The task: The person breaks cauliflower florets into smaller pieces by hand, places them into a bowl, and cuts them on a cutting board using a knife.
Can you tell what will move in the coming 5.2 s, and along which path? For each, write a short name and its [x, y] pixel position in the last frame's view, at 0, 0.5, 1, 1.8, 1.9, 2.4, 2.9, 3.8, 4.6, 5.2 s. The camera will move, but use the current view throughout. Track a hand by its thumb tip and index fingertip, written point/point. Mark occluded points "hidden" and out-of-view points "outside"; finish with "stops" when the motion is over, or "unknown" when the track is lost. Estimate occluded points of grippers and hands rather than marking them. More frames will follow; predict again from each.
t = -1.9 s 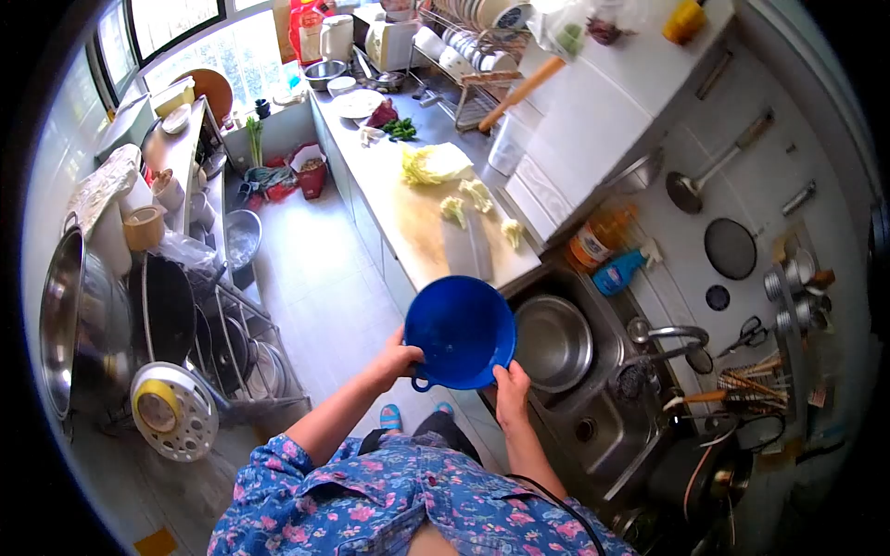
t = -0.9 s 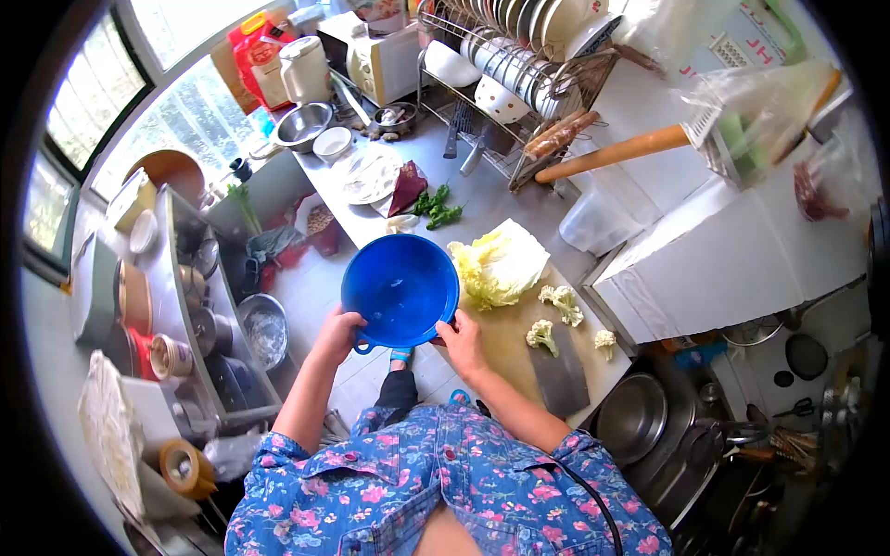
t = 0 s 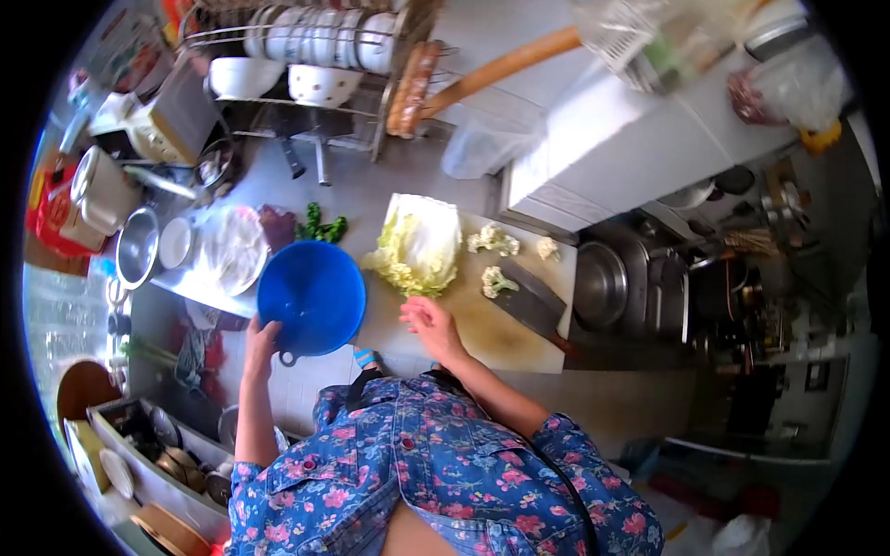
cauliflower floret: [548, 249] [548, 248] [522, 256] [455, 313] [452, 312] [427, 313] [391, 322] [335, 324] [285, 309] [287, 309]
left hand: [278, 324]/[277, 311] [366, 313]/[368, 296] [477, 309]/[468, 291] [461, 326]/[460, 296] [459, 326]/[457, 296] [435, 324]/[425, 306] [393, 330]/[384, 322] [331, 333]/[323, 323] [283, 320]/[279, 296] [281, 316]/[281, 299]
right hand: [410, 313]/[409, 300] [557, 262]/[562, 249] [534, 272]/[543, 267] [474, 315]/[477, 315] [468, 313]/[471, 310] [442, 316]/[448, 313] [405, 320]/[412, 319] [397, 268]/[394, 279] [300, 314]/[302, 307] [300, 312]/[304, 309]

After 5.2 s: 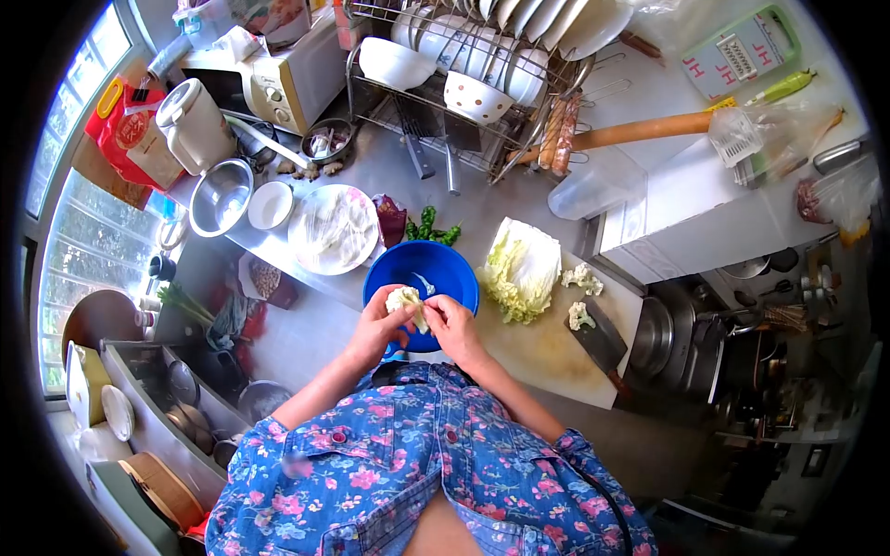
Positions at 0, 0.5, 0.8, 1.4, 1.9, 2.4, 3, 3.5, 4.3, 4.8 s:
left hand: [410, 309]/[407, 293] [398, 294]/[403, 300] [398, 293]/[402, 295] [388, 288]/[398, 280] [389, 281]/[416, 286] [417, 300]/[418, 288] [422, 306]/[417, 304] [415, 309]/[412, 297] [417, 313]/[414, 298] [409, 305]/[407, 284]
right hand: [422, 309]/[424, 307] [412, 314]/[415, 317] [416, 305]/[419, 312] [446, 293]/[438, 300] [431, 304]/[430, 298] [432, 303]/[425, 308] [425, 306]/[427, 311] [429, 303]/[428, 314] [444, 300]/[432, 310] [442, 294]/[441, 294]

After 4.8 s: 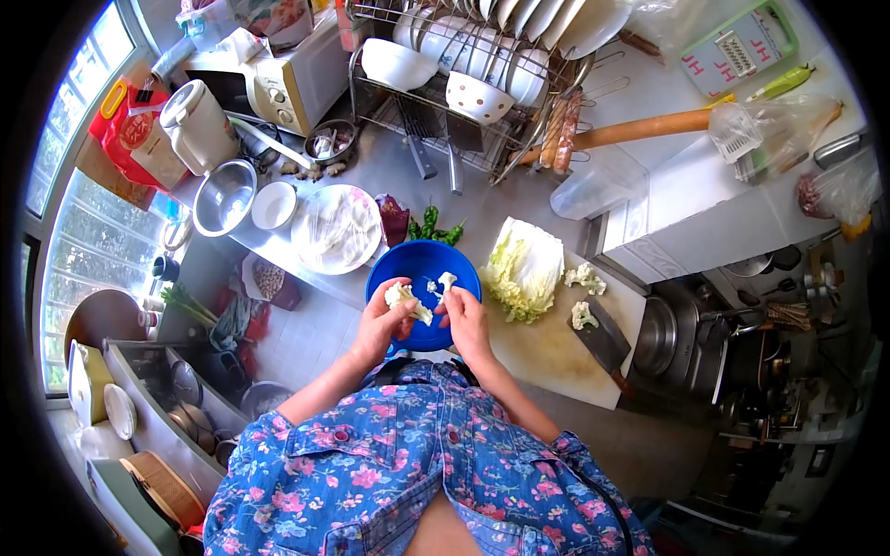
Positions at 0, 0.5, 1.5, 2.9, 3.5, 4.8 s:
cauliflower floret: [406, 300] [405, 296] [407, 293] [405, 296] [417, 293] [440, 289]
left hand: [411, 303]/[409, 283] [416, 305]/[414, 294] [421, 303]/[424, 299] [418, 315]/[420, 303] [413, 306]/[415, 305] [415, 302]/[422, 298]
right hand: [444, 292]/[443, 292] [421, 310]/[424, 308] [425, 306]/[423, 311] [424, 307]/[425, 297] [423, 309]/[427, 308] [455, 294]/[436, 301]

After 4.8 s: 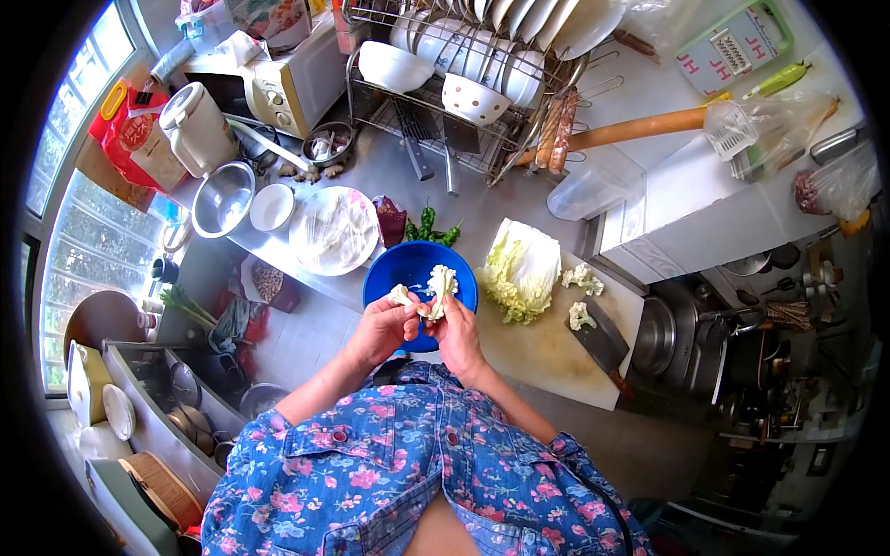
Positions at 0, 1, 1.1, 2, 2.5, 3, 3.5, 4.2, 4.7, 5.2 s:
cauliflower floret: [437, 289] [424, 292] [423, 292] [419, 285] [420, 289] [424, 295] [422, 300] [411, 302] [423, 296] [428, 289]
left hand: [411, 302]/[418, 298] [427, 302]/[423, 309] [425, 302]/[423, 309] [418, 296]/[417, 300] [422, 298]/[422, 297] [426, 315]/[425, 302] [427, 313]/[424, 304] [407, 310]/[420, 298] [418, 311]/[420, 308] [423, 305]/[421, 304]
right hand: [451, 294]/[432, 301] [419, 316]/[429, 307] [419, 317]/[427, 309] [423, 307]/[424, 306] [425, 309]/[427, 307] [428, 304]/[424, 308] [440, 301]/[435, 308] [438, 304]/[440, 300] stops

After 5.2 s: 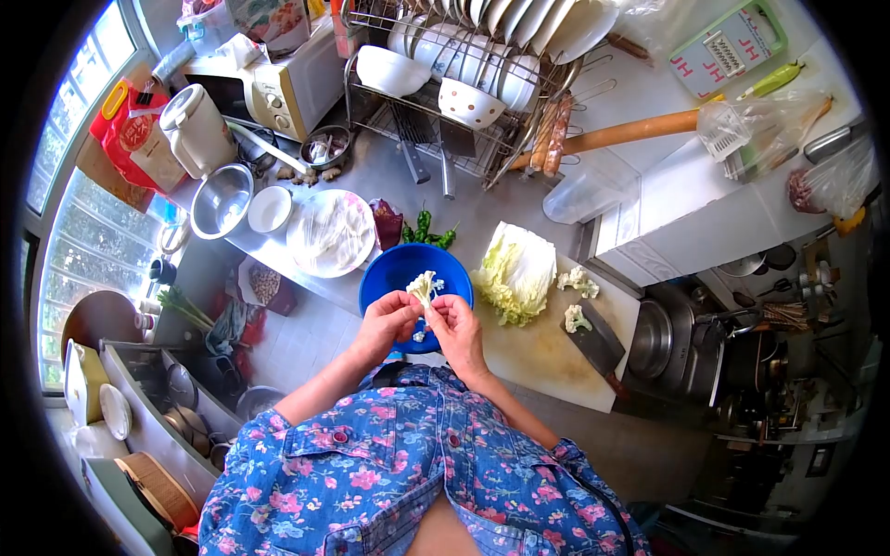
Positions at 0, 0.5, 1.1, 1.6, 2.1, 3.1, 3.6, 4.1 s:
cauliflower floret: [423, 291] [410, 292] [416, 294] [413, 291] [413, 289] [415, 288] [412, 285] [485, 326]
left hand: [418, 307]/[417, 306] [407, 298]/[409, 300] [407, 298]/[410, 296] [410, 300]/[411, 299] [408, 299]/[412, 301] [415, 308]/[414, 303] [416, 306]/[414, 302] [492, 350]/[486, 345]
right hand: [429, 309]/[433, 306] [428, 310]/[427, 303] [418, 321]/[422, 301] [417, 315]/[423, 300] [420, 310]/[422, 300] [424, 315]/[426, 296] [426, 316]/[426, 299] [513, 346]/[511, 342]

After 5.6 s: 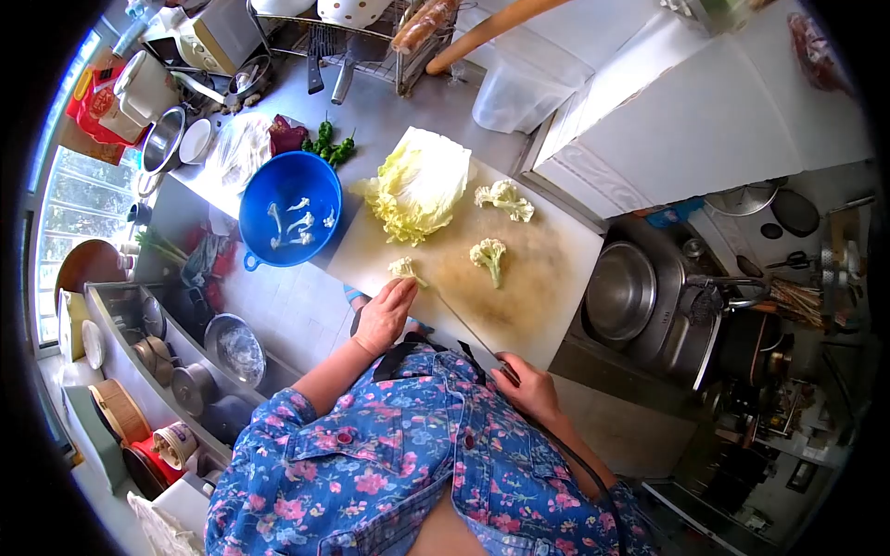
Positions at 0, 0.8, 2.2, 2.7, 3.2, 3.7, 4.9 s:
cauliflower floret: [405, 270] [405, 267] [399, 265] [410, 266] [415, 264] [417, 262] [451, 257]
cleaver with wooden handle: [467, 331] [452, 314] [445, 303] [457, 300] [452, 303] [457, 305] [492, 319]
left hand: [401, 309]/[415, 287] [401, 307]/[413, 282] [395, 306]/[407, 281] [401, 308]/[413, 286] [406, 304]/[418, 279] [404, 304]/[417, 278] [428, 267]/[438, 257]
right hand: [496, 373]/[502, 357] [485, 365]/[493, 352] [481, 359]/[489, 356] [491, 361]/[497, 352] [491, 357]/[500, 349] [493, 353]/[505, 348] [527, 376]/[533, 367]

